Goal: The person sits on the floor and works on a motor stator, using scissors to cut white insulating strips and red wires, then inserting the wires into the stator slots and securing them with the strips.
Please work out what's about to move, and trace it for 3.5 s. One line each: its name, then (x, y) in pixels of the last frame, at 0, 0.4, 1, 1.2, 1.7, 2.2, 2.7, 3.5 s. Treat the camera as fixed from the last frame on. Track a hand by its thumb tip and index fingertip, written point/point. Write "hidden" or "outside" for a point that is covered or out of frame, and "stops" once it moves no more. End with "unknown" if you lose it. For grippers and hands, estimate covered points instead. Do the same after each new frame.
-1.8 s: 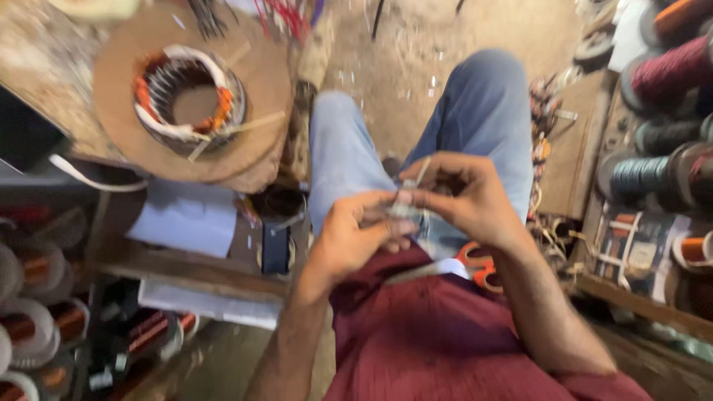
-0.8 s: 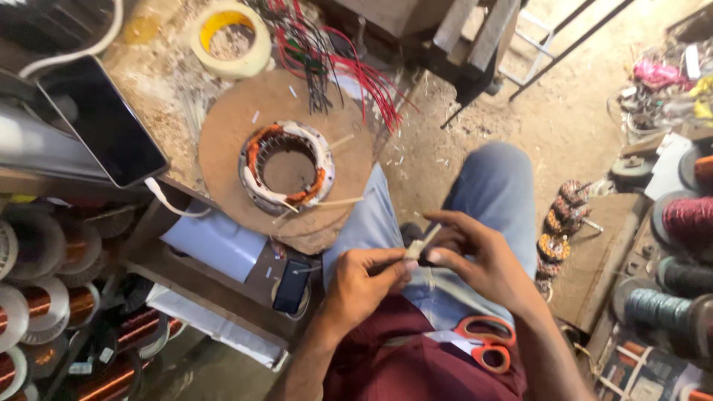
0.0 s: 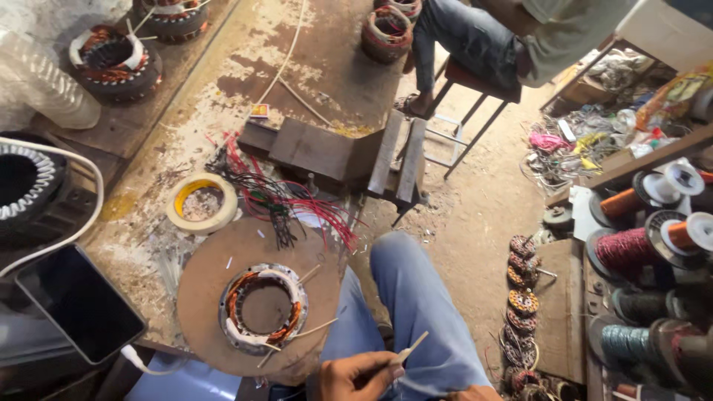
orange-handled scissors: (433, 397) (415, 365) (425, 315) (428, 309) (442, 310) (463, 322) (460, 400) (460, 400)
bunch of short white insulating sleeves: (405, 352) (326, 280) (380, 280) (414, 277) (466, 268) (464, 277) (396, 294) (282, 368)
left hand: (398, 370)/(396, 351) (324, 298)/(320, 279) (371, 302)/(370, 274) (404, 295)/(412, 267) (457, 283)/(467, 256) (461, 293)/(468, 268) (394, 313)/(381, 310) (275, 383)/(258, 383)
right hand: outside/(440, 399) (459, 380)/(441, 372) (438, 386)/(424, 347) (445, 380)/(434, 348) (470, 361)/(479, 343) (478, 364)/(495, 353) (459, 358)/(439, 338) (303, 345)/(286, 343)

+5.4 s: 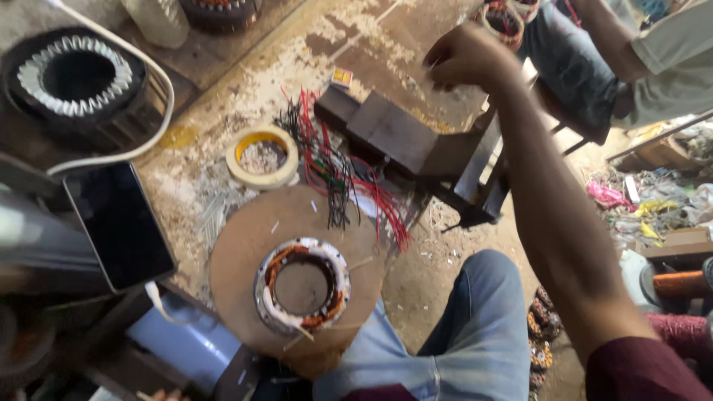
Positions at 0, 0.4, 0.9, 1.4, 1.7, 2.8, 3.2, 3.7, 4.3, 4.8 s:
orange-handled scissors: outside outside outside outside outside (408, 317) (366, 318) (350, 334) (422, 309) (407, 339)
bunch of short white insulating sleeves: hidden (372, 330) (452, 328) (449, 323) (446, 322) hidden hidden hidden hidden (347, 324)
medium-length white insulating strip: hidden (471, 179) (472, 251) (463, 228) (460, 238) (449, 275) (373, 278) (326, 282) hidden hidden
left hand: (172, 373)/(164, 373) (362, 338)/(361, 317) (455, 331)/(455, 315) (454, 332)/(449, 314) (448, 327)/(445, 308) (374, 361)/(389, 320) (281, 373)/(311, 321) (267, 358)/(283, 327) (307, 340)/(319, 318) (324, 322)/(330, 307)
right hand: (418, 79)/(414, 64) (468, 234)/(460, 219) (469, 315)/(469, 302) (483, 363)/(479, 355) outside outside/(416, 376) outside/(400, 378) (360, 399)/(383, 386) (411, 389)/(421, 371) (408, 394)/(427, 382)

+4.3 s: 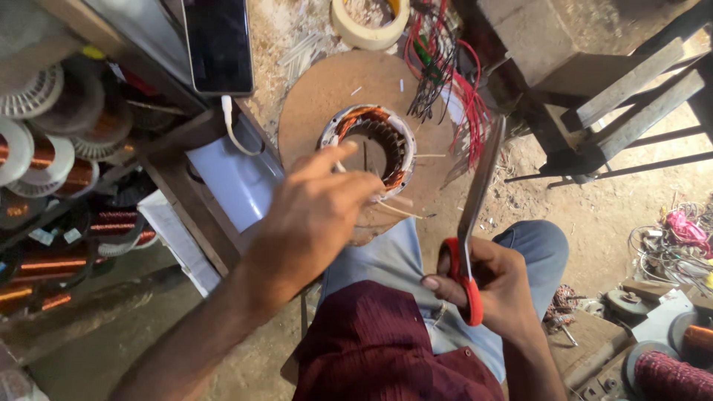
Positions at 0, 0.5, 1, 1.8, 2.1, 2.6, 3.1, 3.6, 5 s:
orange-handled scissors: (466, 228) (454, 255) (515, 233) (633, 244) (613, 251) (526, 279) (495, 279) (516, 273) (478, 174)
bunch of short white insulating sleeves: hidden (391, 207) (431, 232) (498, 275) (500, 269) (518, 251) (528, 246) hidden (459, 134)
long white insulating strip: hidden outside outside hidden hidden hidden hidden hidden (573, 45)
left hand: (358, 194)/(376, 180) (371, 196)/(383, 184) (433, 216)/(452, 209) (479, 289)/(482, 279) (478, 287)/(480, 275) (497, 266)/(500, 242) (482, 259)/(508, 238) (448, 129)/(461, 113) (445, 149)/(443, 142)
right hand: (428, 286)/(443, 276) (422, 289)/(442, 289) (466, 268)/(481, 251) (524, 271)/(547, 266) (514, 267)/(540, 262) (496, 342)/(484, 292) (469, 337)/(479, 313) (478, 307)/(487, 301) (455, 228)/(465, 211)

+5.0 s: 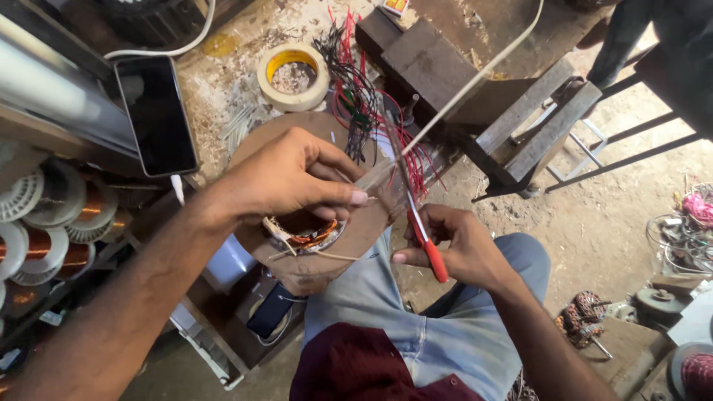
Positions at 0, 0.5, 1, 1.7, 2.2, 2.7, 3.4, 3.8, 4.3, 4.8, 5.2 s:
orange-handled scissors: (412, 209) (407, 209) (417, 212) (443, 387) stops
bunch of short white insulating sleeves: (374, 178) (373, 178) (368, 173) (442, 326) (452, 303) (482, 298) (458, 277) (422, 213) (388, 160) (430, 220) (459, 261)
long white insulating strip: (479, 76) (492, 88) (465, 90) stops
red lead wires: hidden hidden hidden hidden hidden hidden hidden (403, 176) (406, 155) outside (392, 303)
left hand: (359, 196)/(366, 187) (354, 194)/(366, 165) (358, 189)/(367, 163) (419, 339)/(411, 327) (240, 142)/(220, 127) (424, 211)/(429, 212) (452, 187)/(457, 178) (396, 153)/(406, 150) (403, 120)/(409, 133) outside (394, 305)/(395, 279)
right hand: (401, 265)/(414, 245) (401, 270)/(412, 254) (410, 261)/(425, 258) (444, 339)/(441, 321) (459, 291)/(459, 279) (474, 305)/(471, 292) (465, 278)/(455, 263) (418, 209)/(415, 194) (366, 153)/(366, 136) (393, 155)/(387, 141) (465, 246)/(485, 209)

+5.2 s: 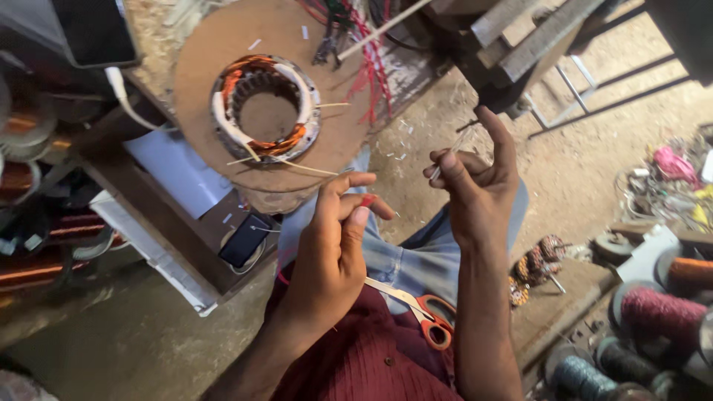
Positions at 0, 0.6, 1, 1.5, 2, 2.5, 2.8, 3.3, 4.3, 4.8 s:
bunch of short white insulating sleeves: (437, 174) (470, 194) (469, 195) (459, 194) (449, 211) (415, 219) (403, 226) (438, 222) (503, 304) (498, 322)
red lead wires: (363, 204) (415, 221) (421, 224) (415, 226) (394, 217) (376, 227) (371, 223) (383, 226) (508, 306) (504, 323)
left hand: (365, 206)/(368, 180) (409, 231)/(411, 224) (416, 238)/(413, 219) (404, 238)/(401, 218) (388, 227)/(381, 210) (373, 234)/(378, 224) (371, 239)/(364, 221) (380, 234)/(386, 225) (465, 288)/(473, 280) (465, 304)/(458, 300)
right hand: (445, 156)/(469, 119) (461, 204)/(511, 152) (461, 205)/(507, 149) (449, 204)/(490, 150) (429, 213)/(459, 180) (393, 222)/(409, 207) (380, 229)/(393, 220) (416, 224)/(433, 215) (560, 323)/(560, 313) (532, 351)/(545, 338)

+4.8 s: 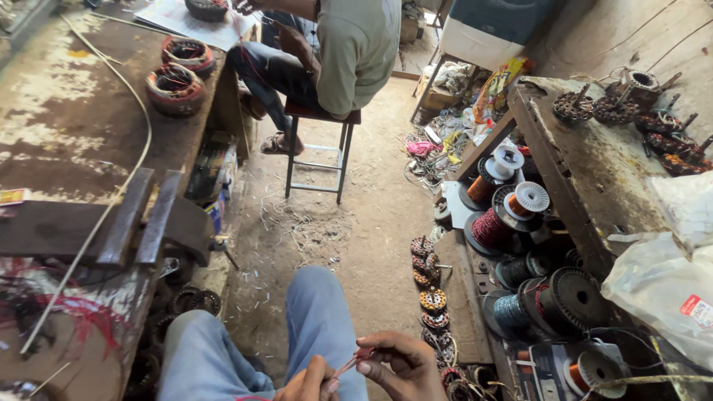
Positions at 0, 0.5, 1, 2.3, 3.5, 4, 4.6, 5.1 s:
orange-handled scissors: outside outside outside hidden hidden hidden outside (397, 329)
bunch of short white insulating sleeves: (345, 368) (316, 397) outside hidden hidden outside hidden hidden
red lead wires: (350, 363) (323, 388) outside (215, 381) (202, 365) (71, 359) (273, 313) (272, 306)
left hand: (331, 377)/(320, 381) outside outside (307, 347)/(304, 347) (280, 326)/(276, 336) (65, 370)/(73, 362) (259, 321)/(263, 317) (263, 322)/(264, 316)
right hand: (364, 366)/(363, 348) (348, 374)/(345, 362) (322, 390)/(317, 388) (299, 350)/(298, 343) (269, 333)/(265, 333) unknown

